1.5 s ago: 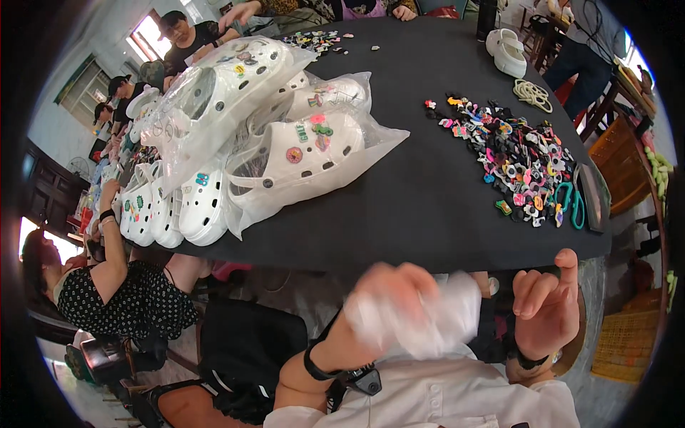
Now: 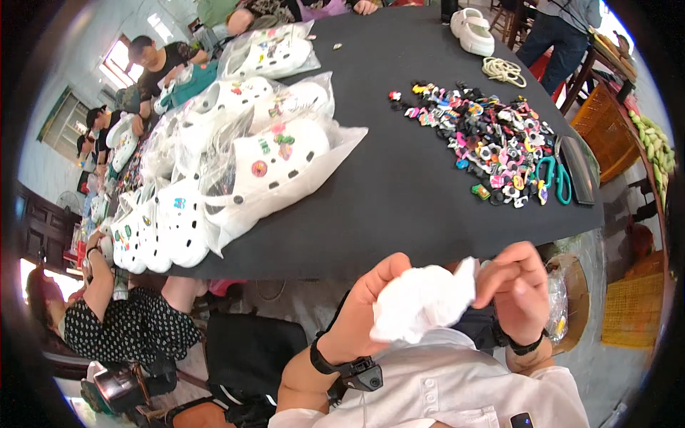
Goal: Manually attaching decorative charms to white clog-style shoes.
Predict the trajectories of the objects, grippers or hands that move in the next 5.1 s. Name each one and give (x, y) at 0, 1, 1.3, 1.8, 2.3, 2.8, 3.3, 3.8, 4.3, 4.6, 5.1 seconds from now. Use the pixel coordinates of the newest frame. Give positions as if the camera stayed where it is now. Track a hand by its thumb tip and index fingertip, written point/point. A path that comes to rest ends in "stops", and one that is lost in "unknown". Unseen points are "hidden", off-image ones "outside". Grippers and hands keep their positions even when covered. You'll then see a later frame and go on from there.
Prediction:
clear plastic slipper bag: (287, 166) (287, 166) (287, 166) (287, 166) (288, 162) (335, 174) (338, 187) (356, 186) (360, 187) (356, 186) (353, 183)
white clog with GOLF charm: (273, 166) (273, 166) (273, 166) (273, 166) (283, 167) (365, 161) (371, 173) (382, 158) (386, 157) (379, 155) (386, 156)
white clog with yellow hat charm: (291, 105) (291, 105) (291, 105) (291, 105) (262, 120) (293, 160) (300, 173) (314, 168) (318, 167) (315, 168) (312, 169)
pink flower charm: (278, 128) (278, 128) (278, 128) (278, 128) (303, 124) (332, 119) (334, 126) (336, 117) (329, 117) (322, 119) (330, 116)
green dinosaur charm: (285, 139) (285, 139) (285, 139) (285, 139) (293, 124) (351, 113) (351, 121) (351, 111) (340, 112) stops
left hand: (407, 301)/(406, 296) (341, 328)/(332, 321) (341, 317)/(332, 308) (255, 200)/(232, 172) (267, 170)/(259, 171) (376, 181)/(370, 163) (271, 266)/(249, 247) (282, 287)/(271, 280) (299, 305)/(293, 304) (302, 308)/(296, 306) (292, 310)/(289, 308)
right hand: (514, 284)/(499, 254) (548, 293)/(563, 282) (561, 264)/(568, 251) (491, 230)/(489, 223) (464, 221)/(463, 208) (465, 222)/(465, 206) (444, 262)/(439, 219) (477, 223)/(482, 209) (478, 223)/(488, 208) (340, 306)/(322, 295) (315, 305)/(301, 300)

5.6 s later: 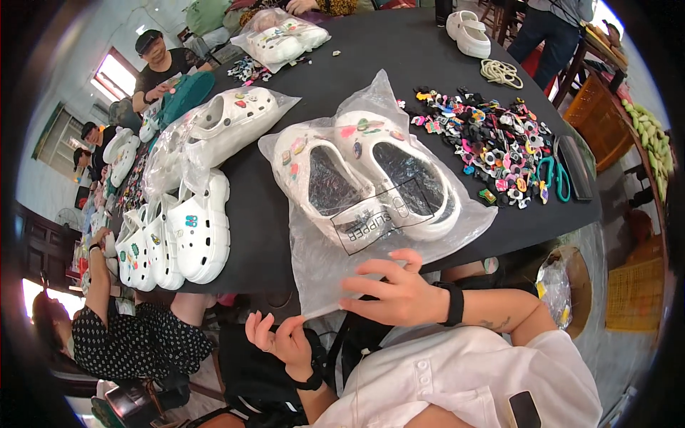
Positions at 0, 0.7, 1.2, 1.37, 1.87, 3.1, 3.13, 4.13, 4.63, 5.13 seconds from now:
clear plastic slipper bag: (366, 201) (368, 200) (363, 198) (362, 197) (361, 196) (365, 200) (365, 200) (379, 203) (389, 226) (343, 224)
white clog with GOLF charm: (396, 171) (394, 172) (393, 171) (392, 170) (390, 170) (393, 171) (393, 171) (413, 173) (396, 189) (408, 184)
white clog with yellow hat charm: (321, 184) (320, 181) (320, 178) (319, 178) (319, 179) (320, 182) (320, 182) (349, 219) (360, 259) (378, 270)
pink flower charm: (348, 132) (346, 132) (346, 131) (346, 132) (344, 132) (344, 134) (344, 134) (363, 153) (345, 190) (371, 210)
green dinosaur charm: (363, 125) (363, 124) (363, 125) (362, 125) (360, 126) (362, 126) (362, 126) (377, 138) (352, 173) (373, 185)
pink butterfly charm: hidden hidden hidden hidden hidden hidden hidden (320, 188) (308, 239) (336, 257)
left hand: (296, 314)/(297, 319) (288, 308)/(287, 312) (288, 308)/(282, 312) (307, 308)/(297, 306) (301, 303)/(305, 303) (325, 295)/(319, 292) (324, 294)/(319, 292) (234, 208)/(237, 193) (306, 165)/(313, 175) (253, 175)/(251, 189)
right hand: (363, 306)/(350, 303) (442, 262)/(443, 263) (461, 255)/(462, 254) (441, 261)/(438, 260) (460, 252)/(456, 250) (485, 255)/(484, 250) (478, 264)/(474, 260) (429, 291)/(429, 254) (447, 290)/(437, 253) (486, 286)/(486, 272)

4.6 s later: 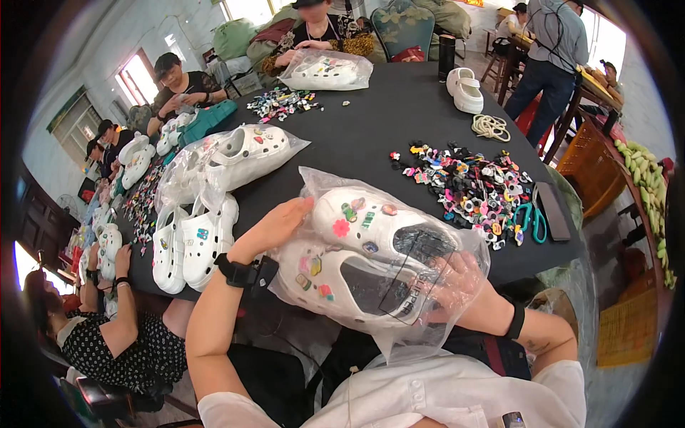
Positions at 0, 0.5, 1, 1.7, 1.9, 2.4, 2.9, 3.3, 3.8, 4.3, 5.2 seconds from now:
clear plastic slipper bag: (377, 262) (337, 259) (320, 242) (341, 245) (319, 247) (315, 194) stops
white clog with GOLF charm: (385, 230) (396, 226) (522, 206) (476, 241) (415, 269) (371, 246) (371, 246) (373, 243) (373, 256) stops
white clog with yellow hat charm: (348, 287) (363, 296) (486, 225) (522, 180) (489, 290) (433, 252) (433, 233) (427, 217) stops
pink flower charm: (341, 227) (362, 245) (391, 266) (453, 309) (476, 325) (392, 266) (392, 266) (391, 263) (398, 281) (400, 285) hidden
green dinosaur charm: (349, 213) (366, 224) (390, 253) (441, 315) (459, 337) (376, 269) (376, 269) (375, 267) (380, 287) stops
pink butterfly charm: (305, 264) (328, 283) (469, 175) (460, 217) (457, 231) (444, 273) (445, 256) (439, 240) (443, 248) stops
left hand: (311, 202)/(315, 211) (264, 204)/(260, 215) (234, 210)/(231, 211) (404, 301)/(423, 270) (398, 326)/(405, 294) (318, 344)/(312, 306) (374, 224)/(368, 197) (385, 237)/(365, 235) (388, 273)/(376, 262) (375, 284)/(374, 265) (376, 282)/(380, 269)
right hand: (424, 320)/(414, 284) (458, 316)/(457, 301) (541, 295)/(555, 259) (586, 178)/(544, 164) (519, 180)/(480, 175) (453, 232)/(436, 190) (435, 300)/(453, 252) (433, 281)/(444, 238) (380, 304)/(406, 274) (382, 302)/(412, 275) (408, 281)/(414, 278)

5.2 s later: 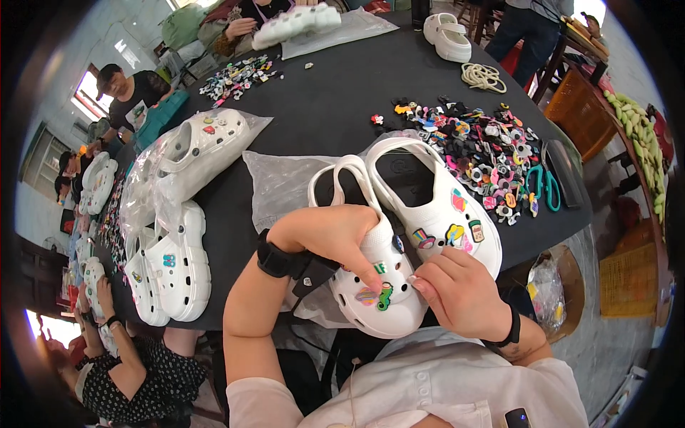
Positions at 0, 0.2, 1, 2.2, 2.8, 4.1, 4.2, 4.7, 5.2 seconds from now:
green dinosaur charm: (384, 296) (380, 298) (381, 297) (384, 301) (390, 293) (409, 295) (424, 287) (406, 291) (405, 279)
left hand: (378, 294)/(378, 271) (375, 294)/(381, 269) (394, 259)/(377, 265) (372, 292)/(370, 271) (369, 291)/(377, 273) (365, 294)/(374, 277) stops
right hand: (416, 286)/(423, 281) (478, 263)/(469, 271) (513, 193)/(517, 176) (371, 322)/(398, 288) (400, 308)/(406, 296) (406, 309)/(424, 298) (414, 305)/(434, 294) (402, 306)/(419, 291) (419, 302)/(419, 282)

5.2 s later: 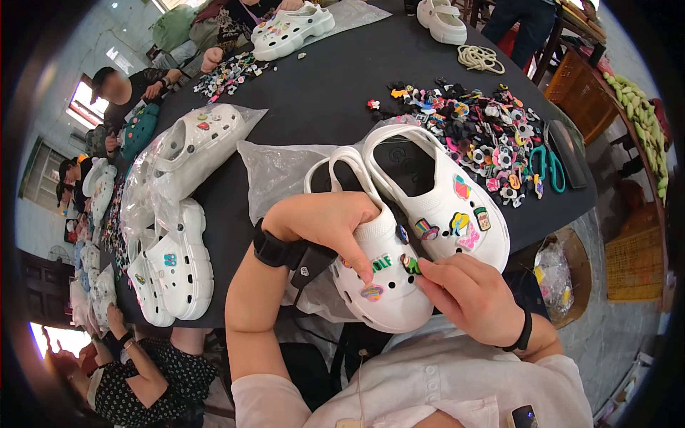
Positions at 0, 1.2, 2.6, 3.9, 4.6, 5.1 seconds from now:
left hand: (368, 283)/(374, 256) (380, 276)/(383, 256) (403, 268)/(390, 255) (394, 265)/(387, 252) (392, 265)/(386, 253) unknown
right hand: (426, 288)/(425, 267) (420, 298)/(415, 269) (427, 317)/(428, 301) (651, 317)/(626, 363) (645, 333)/(628, 369) unknown

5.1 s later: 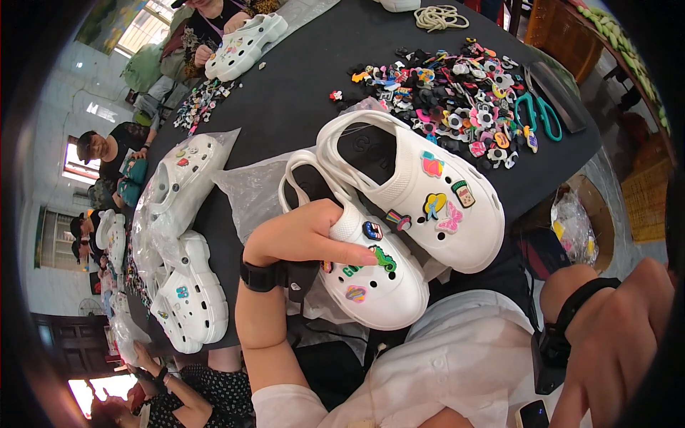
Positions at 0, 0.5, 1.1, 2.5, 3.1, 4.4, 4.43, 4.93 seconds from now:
green dinosaur charm: (383, 260) (383, 260) (373, 271) (381, 263) (381, 257) stops

